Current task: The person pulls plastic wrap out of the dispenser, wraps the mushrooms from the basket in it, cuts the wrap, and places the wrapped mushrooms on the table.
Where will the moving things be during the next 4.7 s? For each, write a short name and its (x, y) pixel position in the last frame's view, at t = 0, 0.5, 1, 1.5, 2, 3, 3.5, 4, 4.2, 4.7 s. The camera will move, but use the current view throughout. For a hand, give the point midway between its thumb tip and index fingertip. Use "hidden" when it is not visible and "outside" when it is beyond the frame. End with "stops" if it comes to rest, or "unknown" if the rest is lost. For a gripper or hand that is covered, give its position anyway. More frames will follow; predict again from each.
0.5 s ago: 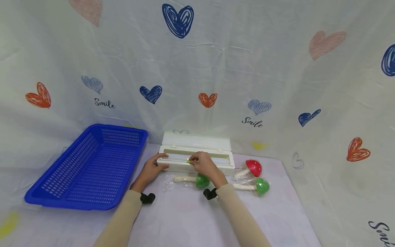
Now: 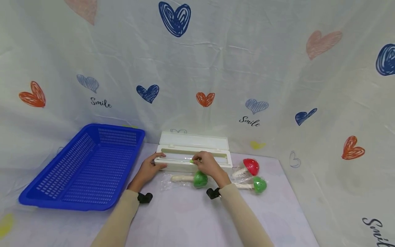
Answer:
small green slide cutter: (193, 161) (194, 162) (206, 162) (213, 163) (214, 163) (217, 163) (224, 164) (229, 164) stops
right hand: (191, 163) (193, 163) (205, 164) (212, 165) (213, 165) (216, 165) (227, 165) (230, 166) (230, 166) (224, 166)

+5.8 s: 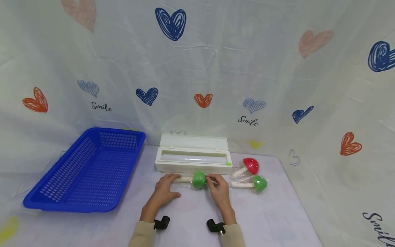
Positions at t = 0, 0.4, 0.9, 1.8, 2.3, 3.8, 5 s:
green-capped toy mushroom in plastic wrap: (191, 180) (194, 185) (192, 186) (190, 184) (192, 186) (196, 186) (243, 197)
left hand: (178, 186) (173, 185) (169, 190) (169, 186) (168, 186) (173, 191) (220, 199)
right hand: (205, 179) (207, 181) (205, 187) (204, 185) (206, 184) (210, 187) (254, 197)

